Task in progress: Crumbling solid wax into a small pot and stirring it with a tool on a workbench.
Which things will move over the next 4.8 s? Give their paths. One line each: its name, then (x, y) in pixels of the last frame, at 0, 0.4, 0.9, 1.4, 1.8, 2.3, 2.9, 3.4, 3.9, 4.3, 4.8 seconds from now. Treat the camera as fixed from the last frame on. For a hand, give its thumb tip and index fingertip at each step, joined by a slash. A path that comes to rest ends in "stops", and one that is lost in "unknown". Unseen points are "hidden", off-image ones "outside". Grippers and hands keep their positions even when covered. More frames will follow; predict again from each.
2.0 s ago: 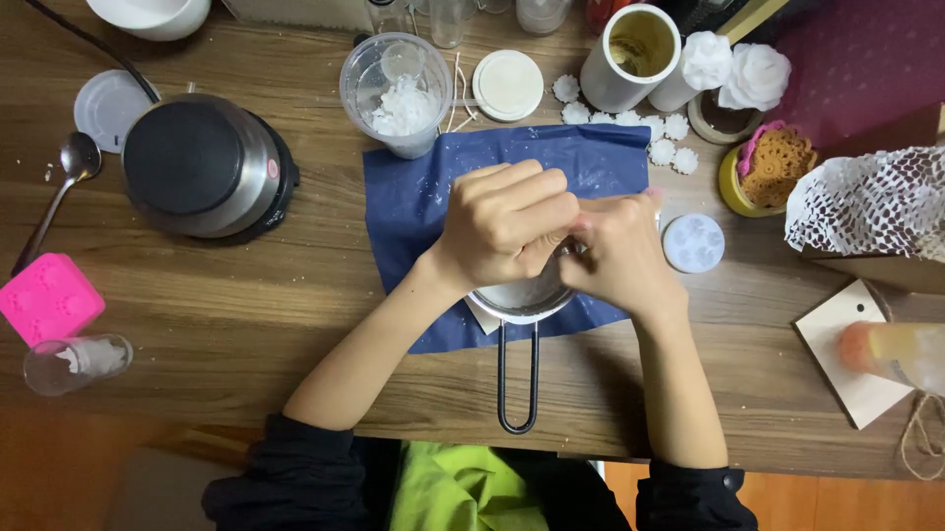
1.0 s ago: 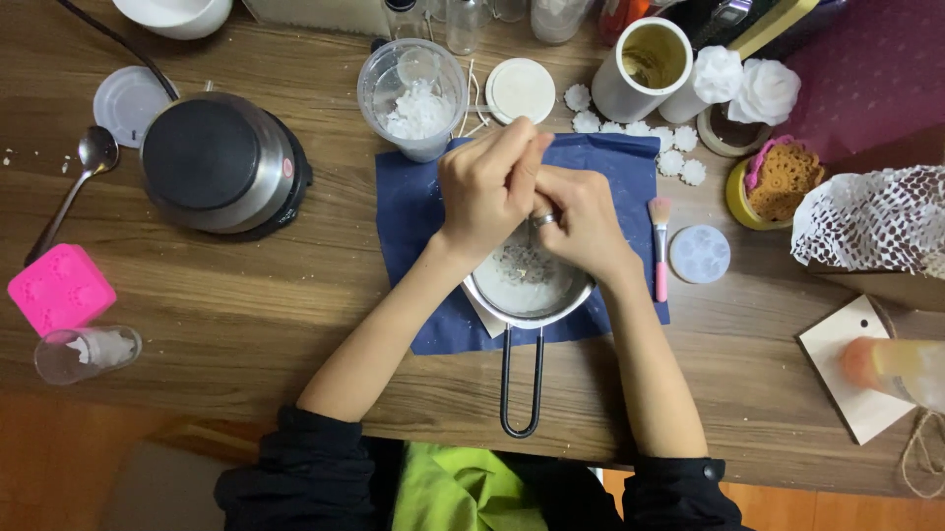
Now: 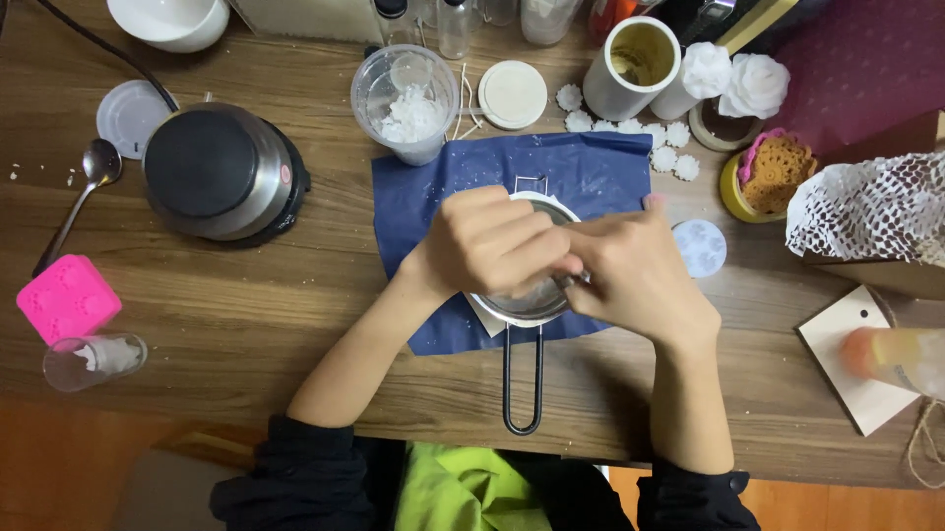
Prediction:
thin metal stirring tool: hidden hidden hidden hidden hidden hidden (565, 226) (543, 270) (529, 298) (595, 286) (595, 286)
left hand: (581, 258)/(553, 247) (576, 238)/(548, 237) (587, 229)/(572, 232) (574, 204)/(562, 220) (572, 201)/(544, 219) (556, 156)/(524, 197) (495, 341)/(532, 190) (505, 347)/(525, 191) (517, 343)/(522, 187) (496, 251)/(505, 197) (545, 232)/(550, 167)
right hand: (570, 269)/(585, 273) (581, 263)/(592, 265) (587, 257)/(598, 265) (572, 251)/(598, 254) (559, 256)/(570, 247) (553, 226)/(568, 232) (557, 205)/(549, 158) (546, 259)/(561, 261) (569, 369)/(557, 364) (622, 280)/(602, 271) (641, 302)/(626, 300)

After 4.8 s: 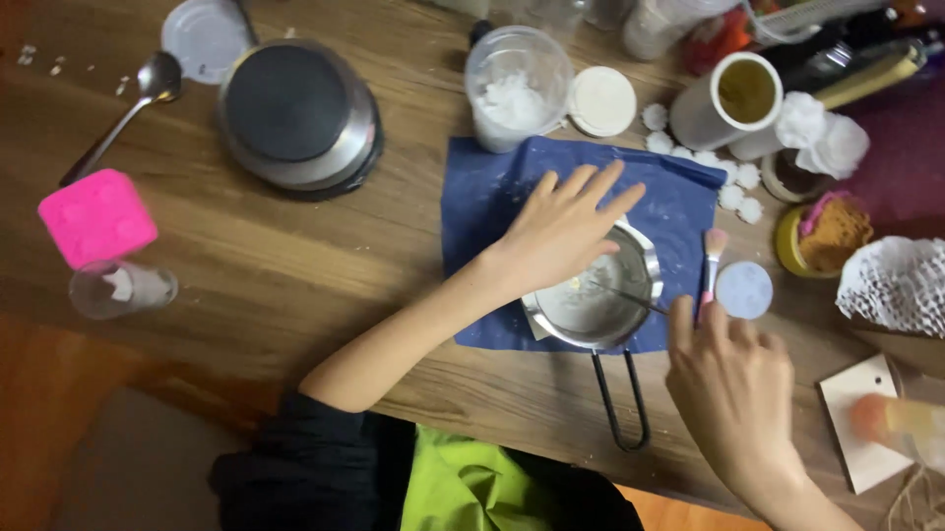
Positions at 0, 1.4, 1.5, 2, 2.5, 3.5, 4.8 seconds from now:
thin metal stirring tool: (661, 310) (664, 262) (668, 265) (661, 263) (655, 251) (647, 269) (667, 292)
left hand: (614, 246)/(640, 184) (559, 248)/(576, 197) (561, 247)/(575, 197) (561, 250)/(582, 194) (554, 243)/(592, 199) (556, 248)/(585, 197) (581, 285)/(595, 271)
right hand: (707, 334)/(693, 329) (658, 254)/(674, 262) (635, 262)/(659, 272) (660, 257)/(653, 281) (635, 251)/(632, 267) (638, 270)/(629, 280) (638, 284)/(639, 285)

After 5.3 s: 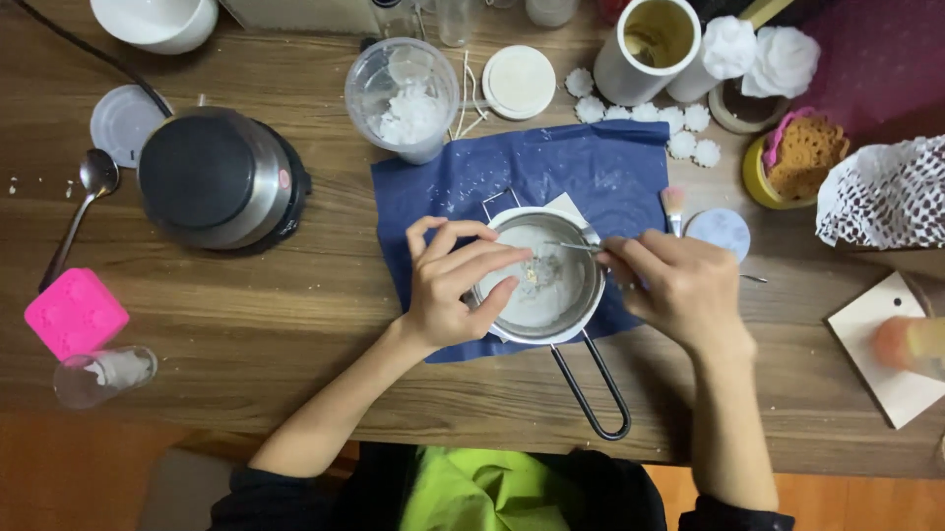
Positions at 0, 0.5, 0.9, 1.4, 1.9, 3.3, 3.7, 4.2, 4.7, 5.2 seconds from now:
thin metal stirring tool: (661, 263) (608, 251) (589, 244) (599, 234) (587, 253) (557, 229) (569, 214) (597, 240) (624, 265) (628, 268)
left hand: (517, 275)/(527, 259) (493, 246)/(498, 196) (497, 247)/(495, 193) (494, 251)/(494, 200) (493, 250)/(493, 197) (492, 246)/(500, 192) (492, 247)/(503, 193) (494, 244)/(502, 193) (500, 247)/(504, 198) (499, 248)/(501, 200)
right hand: (609, 246)/(614, 254) (593, 252)/(577, 262) (583, 254)/(572, 264) (580, 240)/(581, 255) (571, 251)/(567, 267) (550, 228)/(545, 262) (556, 221)/(549, 249) (562, 267)/(559, 277) (587, 267)/(585, 275) (590, 265)/(589, 278)

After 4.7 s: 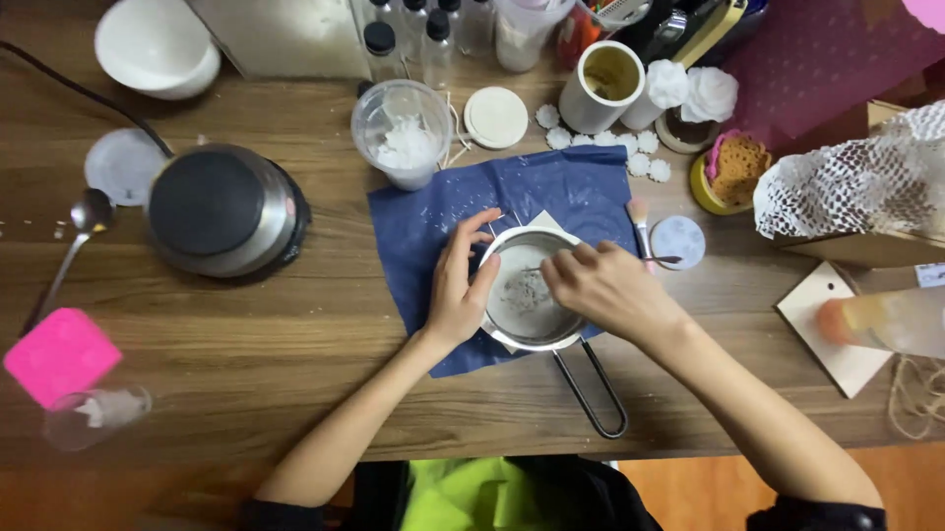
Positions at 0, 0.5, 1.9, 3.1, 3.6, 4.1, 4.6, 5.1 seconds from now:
thin metal stirring tool: (602, 265) (608, 266) (590, 258) (621, 273) (631, 281) (623, 291) (634, 289) (630, 264)
left hand: (495, 255)/(495, 212) (494, 256)/(493, 214) (488, 252)/(493, 214) (487, 259)/(493, 223) (503, 270)/(510, 238) (509, 272)/(520, 257) (528, 284)/(516, 295) (518, 273)/(521, 248)
right hand: (570, 271)/(570, 278) (574, 267)/(574, 279) (570, 263)/(565, 281) (582, 287)/(574, 285) (582, 279)/(591, 282) (585, 310)/(576, 304) (584, 295)/(589, 299) (607, 274)/(595, 270)

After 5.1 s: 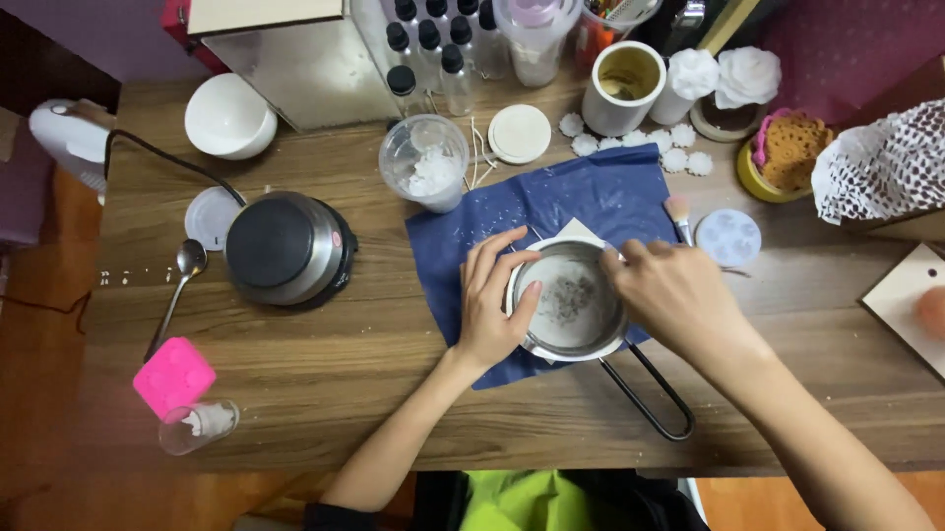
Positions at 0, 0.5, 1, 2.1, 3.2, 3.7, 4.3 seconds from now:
thin metal stirring tool: (661, 264) (658, 269) (662, 284) (630, 286) (622, 239) (608, 293) (699, 280)
left hand: (538, 282)/(539, 257) (535, 279)/(536, 252) (536, 280)/(535, 252) (527, 274)/(533, 240) (526, 285)/(560, 248) (530, 309)/(563, 282) (554, 303)/(561, 274)
right hand: (638, 276)/(625, 273) (638, 284)/(621, 272) (644, 294)/(631, 291) (611, 272)/(606, 287) (596, 256)/(600, 275) (591, 292)/(594, 303) (664, 296)/(660, 297)

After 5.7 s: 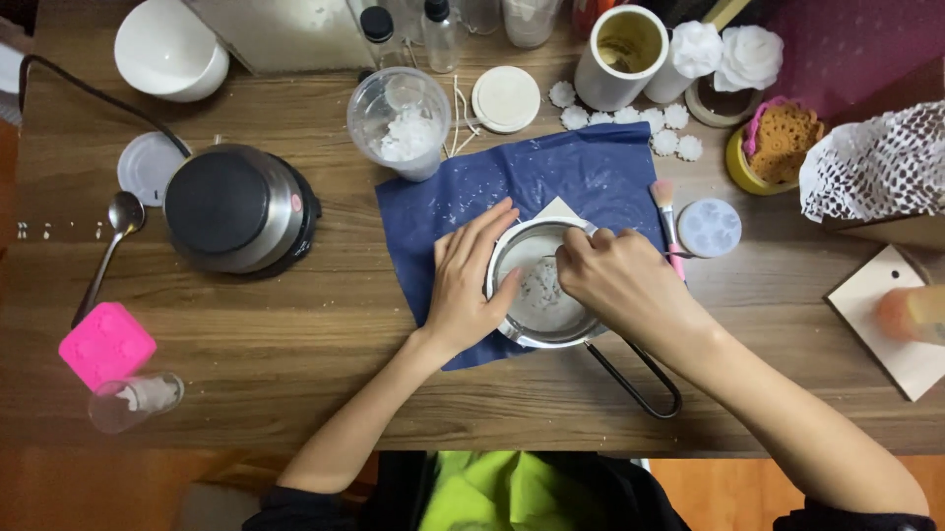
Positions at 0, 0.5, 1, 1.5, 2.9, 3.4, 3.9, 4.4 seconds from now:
thin metal stirring tool: (628, 254) (605, 239) (618, 217) (631, 253) (643, 256) (605, 246) (597, 251) (606, 250)
left hand: (516, 271)/(520, 212) (500, 295)/(530, 222) (499, 291)/(535, 225) (498, 294)/(532, 238) (526, 274)/(526, 251) (518, 277)/(529, 227) stops
right hand: (597, 260)/(585, 266) (591, 246)/(574, 253) (581, 243)/(567, 240) (600, 273)/(586, 263) (605, 268)/(607, 267) (597, 261)/(574, 272) (589, 261)/(576, 279) (588, 260)/(579, 277)

